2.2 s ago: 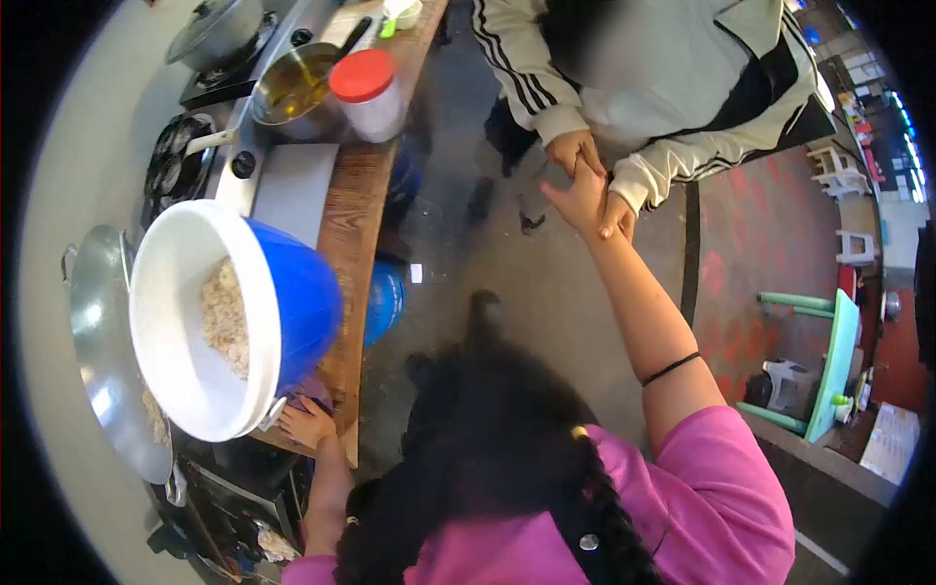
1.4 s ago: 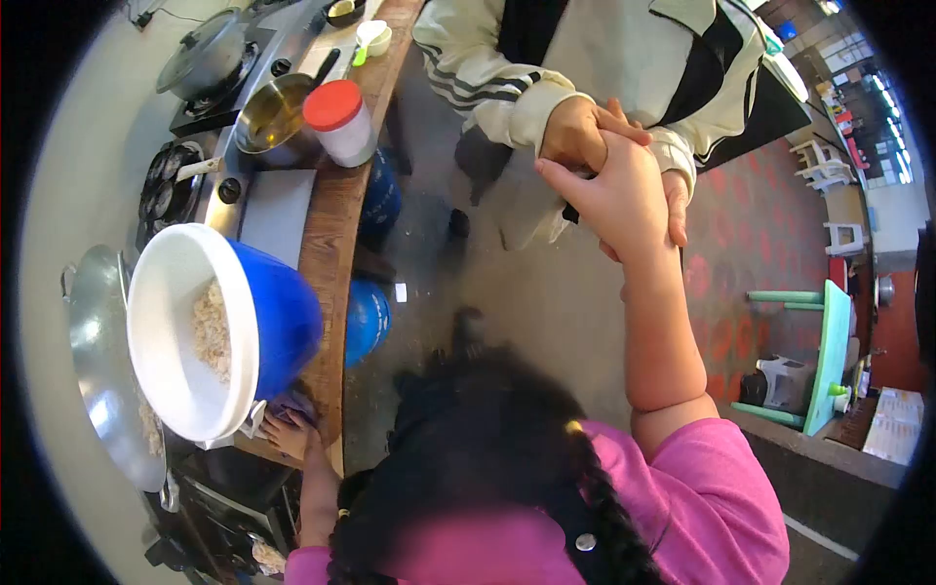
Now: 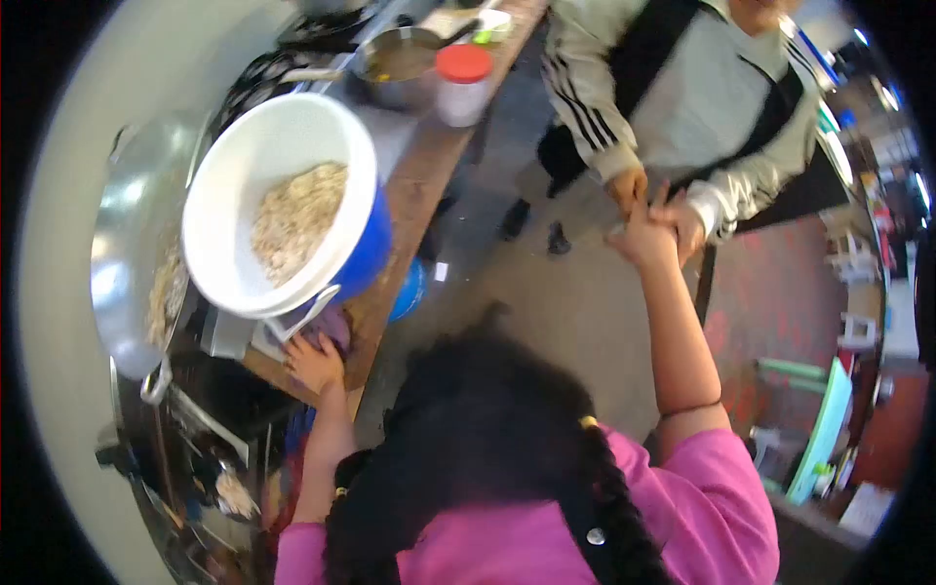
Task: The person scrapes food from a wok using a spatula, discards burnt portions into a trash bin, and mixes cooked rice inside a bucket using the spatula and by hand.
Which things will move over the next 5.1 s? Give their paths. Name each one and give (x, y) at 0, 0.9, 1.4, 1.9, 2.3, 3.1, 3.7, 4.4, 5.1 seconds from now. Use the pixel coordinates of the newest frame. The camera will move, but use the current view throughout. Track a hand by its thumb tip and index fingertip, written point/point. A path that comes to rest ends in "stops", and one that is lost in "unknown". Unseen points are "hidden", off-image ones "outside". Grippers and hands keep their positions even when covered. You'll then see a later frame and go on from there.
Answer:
right hand: (613, 241)/(636, 189) (565, 240)/(590, 212) (534, 233)/(546, 210) (514, 237)/(529, 214) (621, 211)/(651, 174) (610, 281)/(640, 215) (627, 287)/(654, 218) (635, 315)/(647, 264) (631, 258)/(645, 207)

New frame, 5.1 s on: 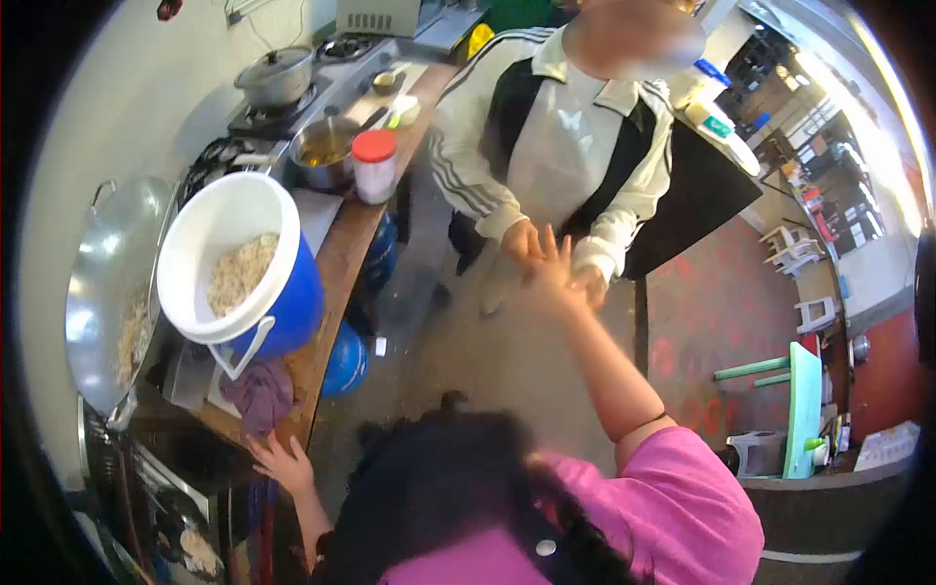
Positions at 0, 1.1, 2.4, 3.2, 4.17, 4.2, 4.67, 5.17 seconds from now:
left hand: (289, 435)/(268, 428) (303, 421)/(288, 417) (305, 429)/(295, 431) (305, 427)/(296, 431) (307, 425)/(298, 430) (307, 425)/(298, 429) (299, 432)/(287, 433) (291, 477)/(277, 478)
right hand: (522, 286)/(527, 240) (513, 296)/(528, 243) (519, 288)/(527, 238) (514, 287)/(524, 242) (519, 310)/(512, 263) (520, 314)/(509, 267) (540, 368)/(508, 318) (479, 356)/(462, 357)

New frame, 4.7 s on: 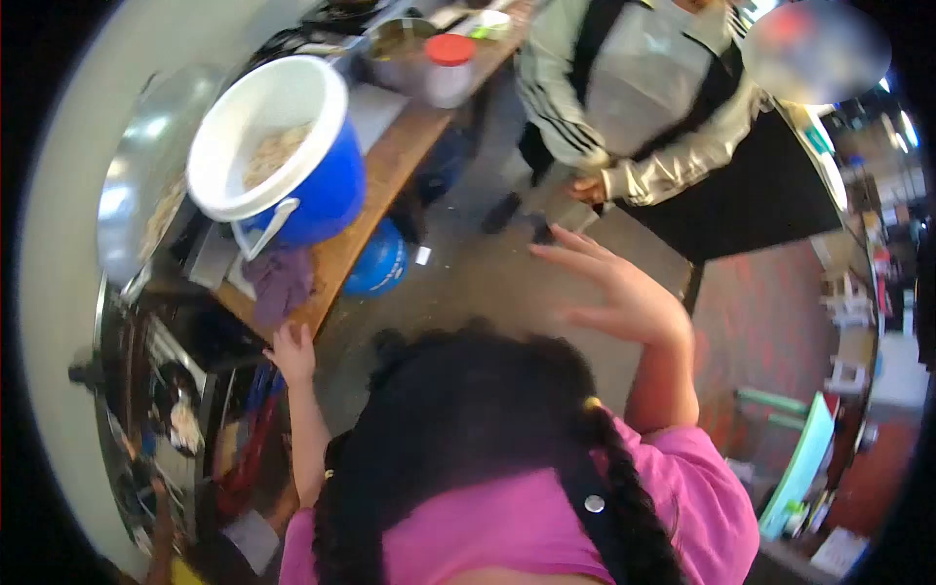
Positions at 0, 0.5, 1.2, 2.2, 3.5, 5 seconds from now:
purple cloth: (279, 281) (279, 281) (279, 281) (279, 281) (270, 264) (166, 305)
long metal spatula: hidden (182, 171) (182, 171) (182, 171) (182, 171) (161, 158)
left hand: (305, 324)/(294, 322) (285, 368)/(272, 366) (264, 410)/(248, 408) (257, 351)/(244, 341) (269, 280)/(252, 256) (141, 285)/(137, 286)
right hand: (564, 319)/(543, 249) (505, 286)/(488, 283) (437, 280)/(421, 267) (335, 315)/(342, 309) (374, 147)/(383, 161) (170, 124)/(171, 114)

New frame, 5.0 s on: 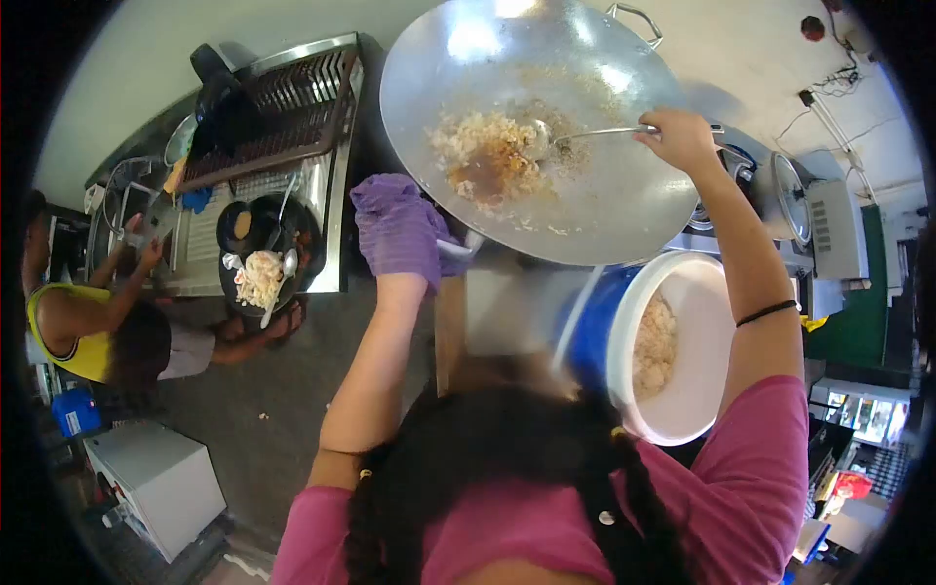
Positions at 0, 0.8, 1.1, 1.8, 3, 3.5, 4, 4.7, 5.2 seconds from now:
purple cloth: (399, 227) (401, 223) (401, 226) (396, 224) (389, 209) (389, 213) (385, 216) (378, 226) (351, 242)
long metal spatula: (592, 133) (546, 149) (537, 137) (644, 185) (571, 110) (560, 128) (630, 151) (532, 109) (578, 116)
clump of burnt rice: (493, 165) (467, 153) (473, 136) (501, 132) (500, 144) (494, 160) (498, 162) (447, 97) (489, 95)
left hand: (424, 215)/(414, 199) (413, 205)/(407, 190) (423, 217)/(422, 203) (424, 215)/(414, 198) (407, 223)/(409, 210) (404, 204)/(399, 188) (407, 201)/(400, 186) (408, 194)/(406, 179) (401, 195)/(409, 189)
right hand: (645, 136)/(652, 125) (588, 149)/(598, 141) (573, 142)/(582, 143) (708, 173)/(712, 165) (617, 99)/(616, 92) (607, 119)/(604, 111) (677, 129)/(679, 124) (566, 121)/(567, 119) (626, 135)/(625, 135)

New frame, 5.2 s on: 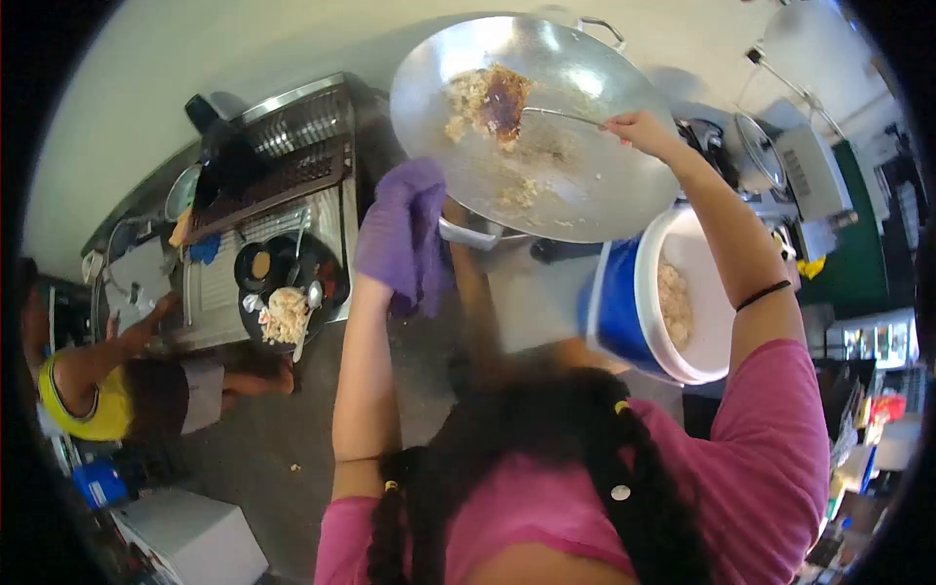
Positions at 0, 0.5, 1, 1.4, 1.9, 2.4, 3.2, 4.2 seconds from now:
purple cloth: (405, 234) (520, 312) (562, 334) (567, 357) (687, 434) hidden hidden hidden
long metal spatula: (563, 114) (629, 166) (766, 272) (781, 365) (838, 417) (852, 409) (885, 357) (880, 313)
clump of burnt rice: (497, 102) (578, 140) (733, 227) (786, 366) (843, 425) (854, 387) (889, 343) (887, 303)
left hand: (433, 198)/(437, 194) (551, 322)/(552, 316) (591, 349)/(596, 347) (548, 363)/(552, 369) (769, 381)/(780, 396) (840, 353)/(845, 358) (873, 316)/(877, 323) (853, 286)/(855, 291)
right hand: (606, 122)/(605, 123) (673, 182)/(669, 184) (805, 311)/(798, 313) (804, 395)/(801, 390) (847, 437)/(844, 433) (860, 430)/(856, 431) (889, 370)/(887, 371) (883, 321)/(882, 322)

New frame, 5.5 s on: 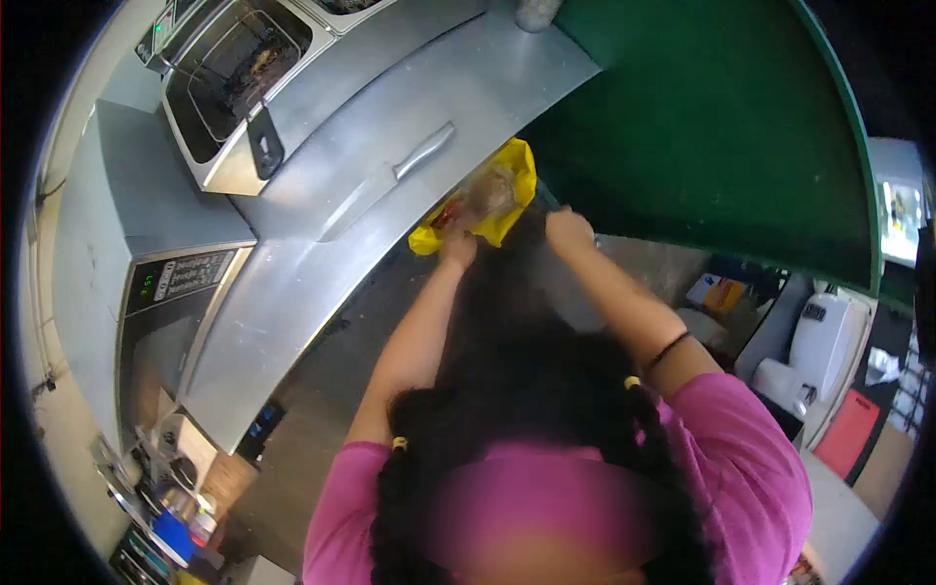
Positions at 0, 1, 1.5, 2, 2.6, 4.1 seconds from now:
long metal spatula: (544, 195) (553, 247) (468, 321) (330, 438) (312, 542) outside
left hand: (466, 231)/(468, 214) (473, 277)/(460, 256) (482, 296)/(476, 278) (400, 400)/(404, 380) (318, 523)/(315, 515) outside
right hand: (553, 224)/(555, 221) (567, 257)/(573, 251) (590, 253)/(591, 244) (413, 407)/(382, 401) (315, 516)/(303, 513) (282, 561)/(281, 559)

